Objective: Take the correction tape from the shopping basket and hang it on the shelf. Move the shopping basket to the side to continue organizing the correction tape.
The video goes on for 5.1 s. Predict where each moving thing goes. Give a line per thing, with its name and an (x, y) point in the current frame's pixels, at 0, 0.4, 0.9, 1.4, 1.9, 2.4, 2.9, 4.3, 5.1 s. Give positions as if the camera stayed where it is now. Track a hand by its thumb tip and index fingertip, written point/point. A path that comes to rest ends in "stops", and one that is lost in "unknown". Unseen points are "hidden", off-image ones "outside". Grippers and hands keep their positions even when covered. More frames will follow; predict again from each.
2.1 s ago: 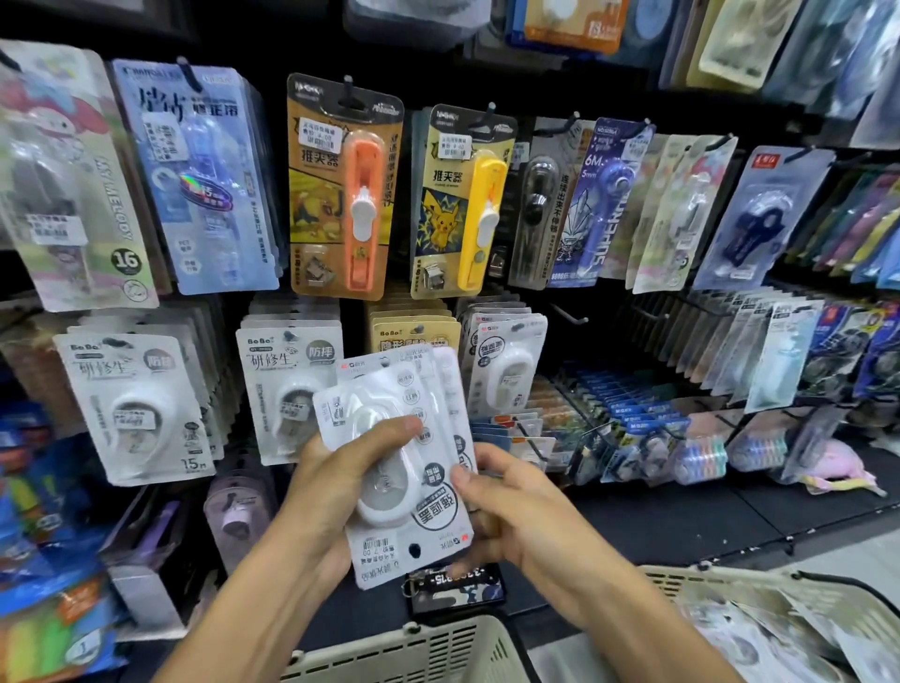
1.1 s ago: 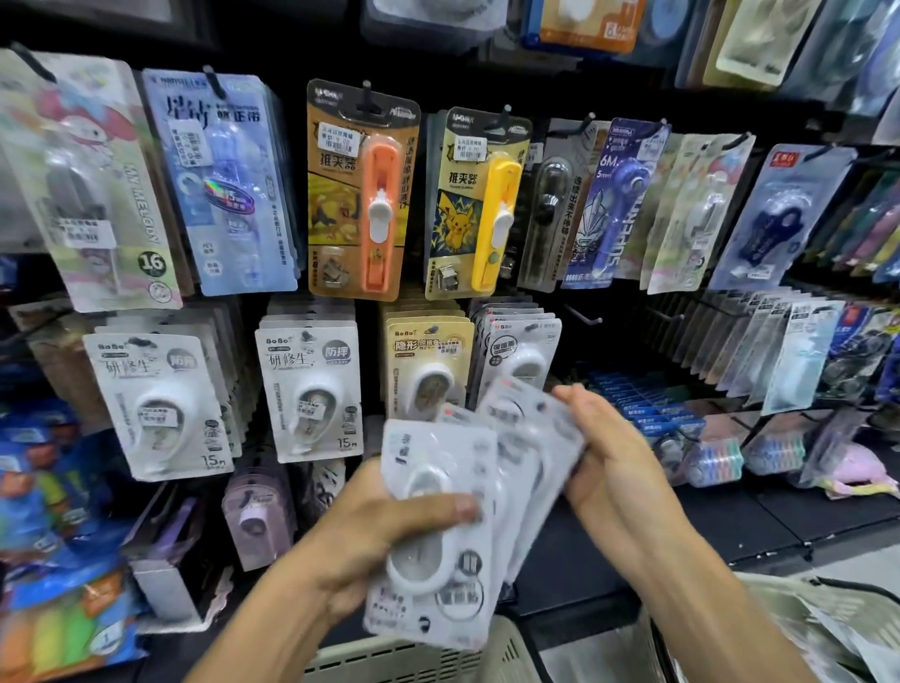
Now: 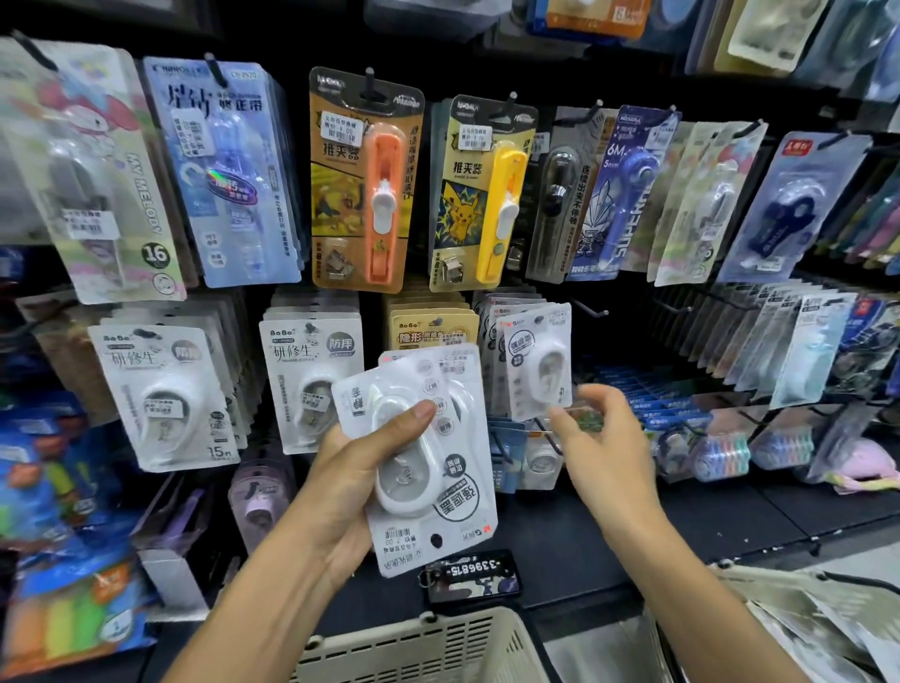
white correction tape pack: (464, 394) (495, 427) (517, 408) (550, 377) (523, 369) (536, 351) hidden hidden hidden
white correction tape pack: (413, 465) (396, 489) (405, 476) (391, 448) (395, 422) (464, 416) (547, 369) hidden hidden
left hand: (451, 438)/(442, 408) (435, 462)/(434, 430) (435, 432)/(428, 417) (403, 401)/(404, 388) (367, 377)/(387, 364) (464, 442)/(441, 404) (421, 431)/(404, 415) outside outside
right hand: (537, 398)/(547, 386) (519, 412)/(517, 425) (554, 382)/(538, 383) (574, 335)/(563, 348) (544, 334)/(558, 325) (516, 396)/(492, 383) (558, 351)/(558, 326) outside outside

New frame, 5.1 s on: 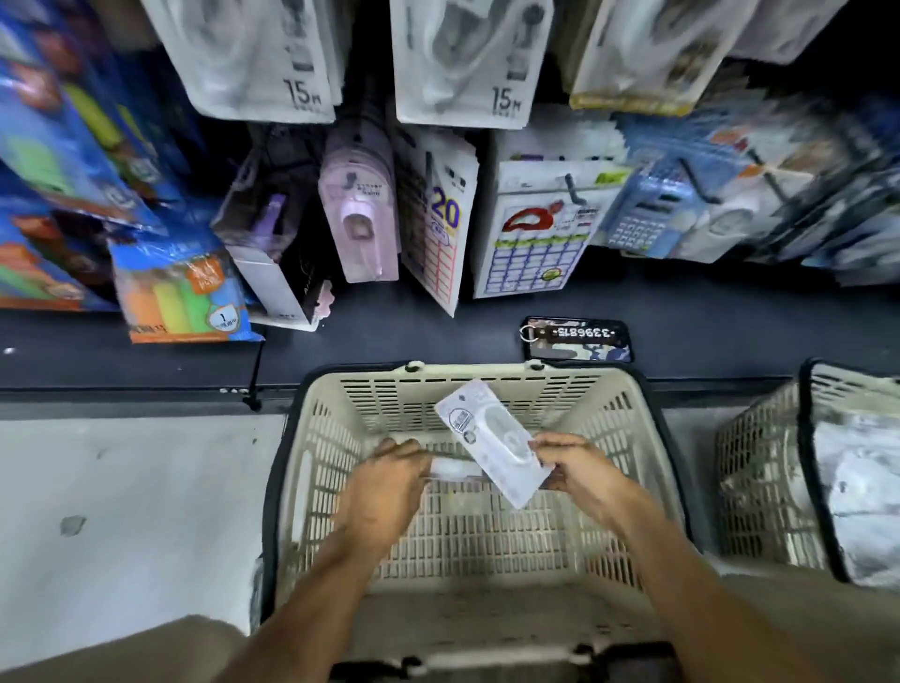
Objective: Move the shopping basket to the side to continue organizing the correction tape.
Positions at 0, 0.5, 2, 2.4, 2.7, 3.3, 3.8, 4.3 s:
white correction tape pack: (494, 441) (534, 400) (457, 365) (666, 169) outside outside hidden hidden
white correction tape pack with price sticker: (450, 468) (519, 465) (440, 445) (538, 297) (696, 50) outside outside outside
beige shopping basket: (471, 514) (486, 540) outside outside hidden hidden hidden hidden
left hand: (421, 478)/(425, 474) (351, 423)/(334, 377) (251, 521)/(255, 513) (524, 218)/(593, 213) outside outside outside (812, 51)/outside
right hand: (527, 458)/(520, 451) (563, 422)/(562, 432) (506, 392)/(513, 411) (741, 234)/(725, 277) outside outside outside outside

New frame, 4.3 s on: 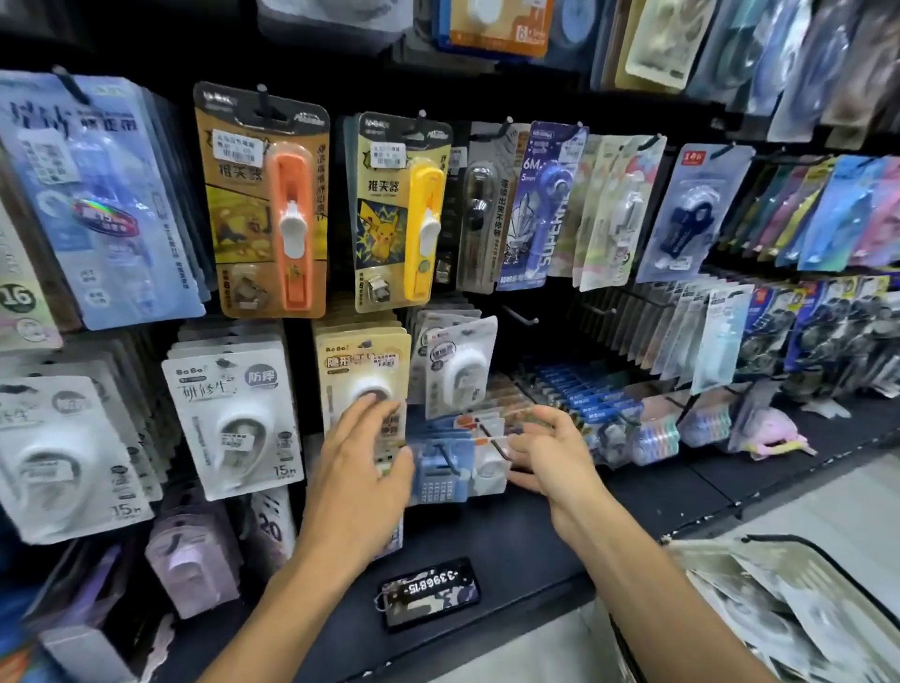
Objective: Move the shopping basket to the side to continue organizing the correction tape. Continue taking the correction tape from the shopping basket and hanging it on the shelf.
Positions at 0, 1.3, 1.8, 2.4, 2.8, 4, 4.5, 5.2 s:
beige shopping basket full of packs: (766, 613) outside outside (654, 511) stops
white BoBo correction tape pack: hidden hidden hidden (546, 545) (516, 419) (560, 319) (560, 319) hidden
white BoBo correction tape pack: hidden hidden hidden (618, 666) (572, 538) (462, 417) (524, 406) (551, 378)
white BoBo correction tape pack: hidden hidden hidden (501, 632) (417, 475) (372, 318) (390, 409) (401, 409)
left hand: (413, 447)/(404, 395) outside outside (491, 565)/(503, 608) (553, 476)/(513, 472) (491, 391)/(458, 371) (513, 392)/(482, 383) (494, 387)/(464, 371)
right hand: (517, 454)/(522, 426) outside outside (588, 616)/(568, 609) (578, 526)/(555, 484) (556, 323)/(551, 338) (554, 424)/(538, 403) (568, 390)/(585, 365)

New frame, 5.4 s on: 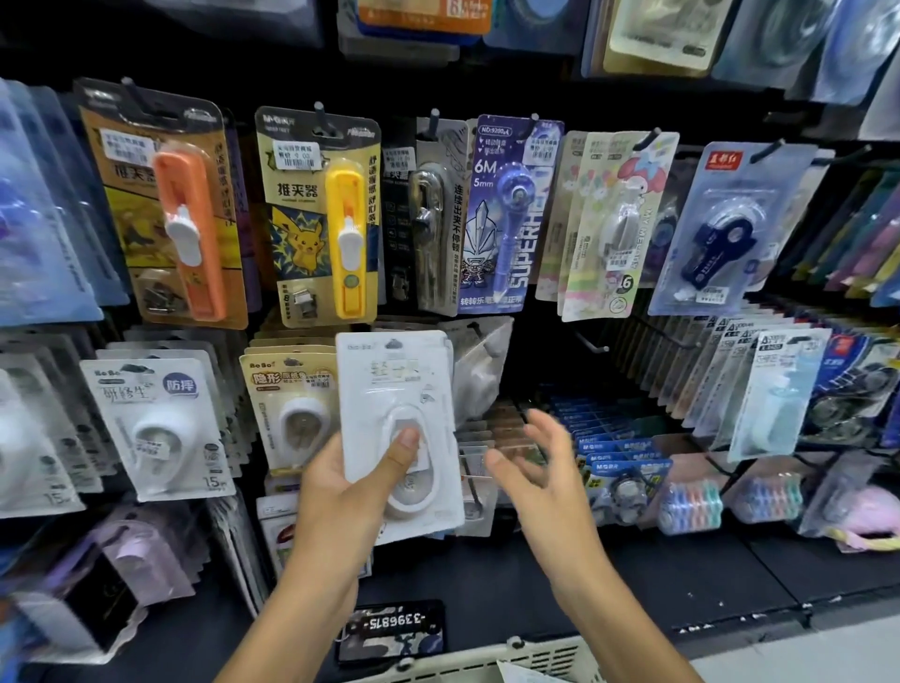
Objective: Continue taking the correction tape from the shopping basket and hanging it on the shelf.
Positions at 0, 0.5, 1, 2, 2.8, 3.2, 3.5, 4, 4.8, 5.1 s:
white BoBo correction tape pack: (401, 434) (520, 428) (516, 435) (483, 397) (498, 387) stops
white BoBo correction tape pack: hidden hidden hidden hidden hidden hidden outside outside (277, 603) (396, 633)
white BoBo correction tape pack: hidden hidden hidden hidden hidden hidden hidden outside (452, 662) outside
left hand: (423, 439)/(420, 418) (425, 452)/(402, 388) (414, 449)/(384, 370) (414, 458)/(398, 383) (419, 465)/(408, 403) (444, 573)/(442, 552) outside outside (307, 618)/(299, 599) outside/(377, 675)
right hand: (472, 459)/(499, 414) (532, 435)/(530, 401) (532, 445)/(522, 414) (491, 343)/(507, 359) (509, 342)/(514, 362) (508, 513)/(512, 536) outside outside (469, 680)/outside outside

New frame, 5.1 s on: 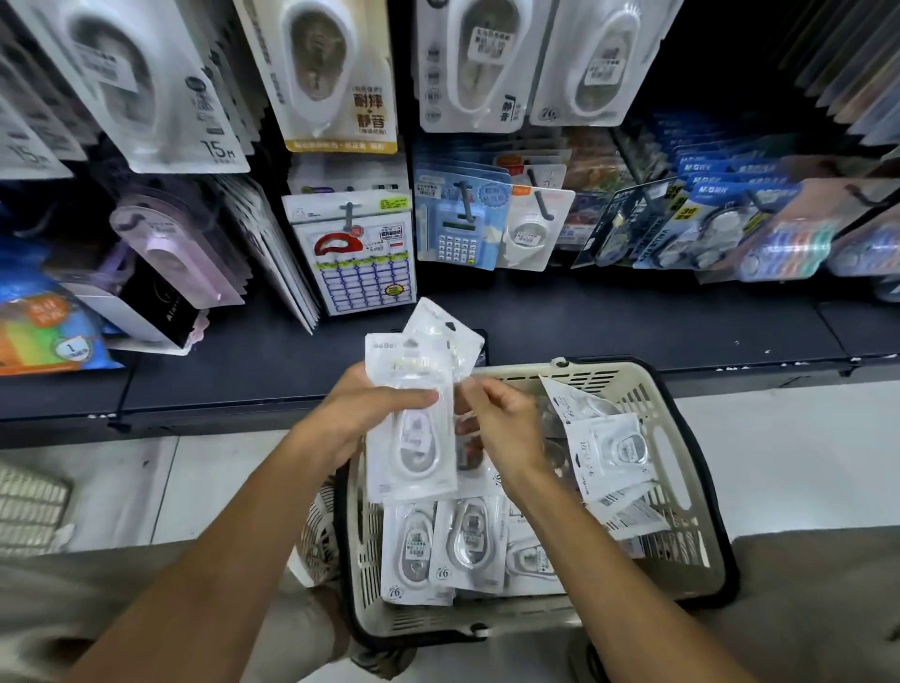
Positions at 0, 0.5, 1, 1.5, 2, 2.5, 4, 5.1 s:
white BoBo correction tape pack: (450, 338) (367, 307) hidden hidden hidden hidden hidden (730, 25)
white BoBo correction tape pack: (411, 415) (354, 396) (439, 394) (421, 398) (433, 390) hidden hidden hidden
white BoBo correction tape pack: (456, 444) (470, 413) (471, 417) (461, 423) (477, 409) hidden hidden outside
white BoBo correction tape pack: (610, 453) (610, 453) (610, 453) (631, 357) (569, 419) (495, 450) outside outside
white BoBo correction tape pack: hidden hidden hidden hidden hidden hidden (736, 7) outside
left hand: (439, 396)/(431, 370) (383, 366)/(364, 354) (499, 439)/(486, 411) (473, 435)/(461, 405) (486, 426)/(471, 396) (528, 449)/(504, 400) outside outside
right hand: (462, 386)/(452, 385) (463, 439)/(492, 411) (458, 435)/(466, 425) (594, 408)/(562, 404) (542, 374)/(546, 374) (571, 324)/(582, 319) outside/(722, 35) (795, 60)/(782, 132)

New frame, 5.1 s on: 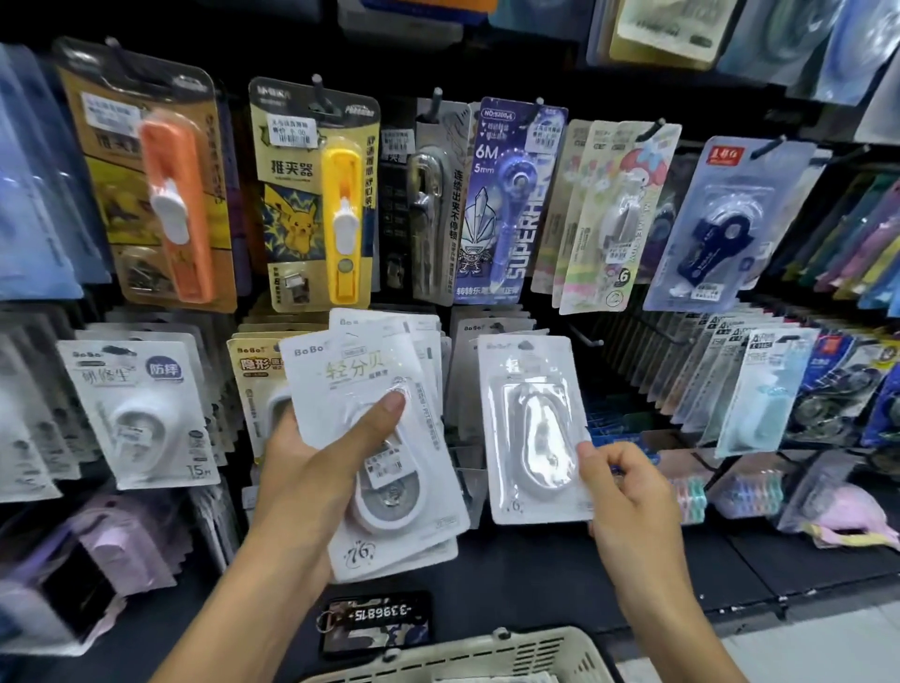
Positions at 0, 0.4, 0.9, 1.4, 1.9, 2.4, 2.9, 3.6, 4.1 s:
white BoBo correction tape pack: (536, 428) (500, 385) hidden hidden hidden hidden hidden hidden hidden
white BoBo correction tape pack: hidden hidden (546, 400) (524, 416) (498, 382) hidden hidden hidden hidden
white BoBo correction tape pack: (394, 324) (411, 337) (395, 320) (400, 316) (406, 325) (387, 400) (388, 401) (532, 432) (514, 399)
white BoBo correction tape pack: (377, 453) (401, 460) (394, 449) (400, 446) (410, 446) (520, 432) (522, 420) (474, 391) hidden
left hand: (412, 416)/(381, 377) (428, 425)/(404, 388) (408, 424)/(383, 377) (409, 417)/(379, 368) (423, 428)/(381, 385) (361, 402)/(365, 373) (362, 400)/(367, 369) (416, 431)/(406, 362) (415, 444)/(413, 368)
right hand: (581, 440)/(587, 481) (492, 502)/(511, 470) (575, 460)/(558, 474) (563, 476)/(577, 497) (472, 478)/(501, 435) (541, 448)/(541, 444) (551, 454)/(585, 423) (528, 433)/(543, 400) (509, 472)/(513, 413)

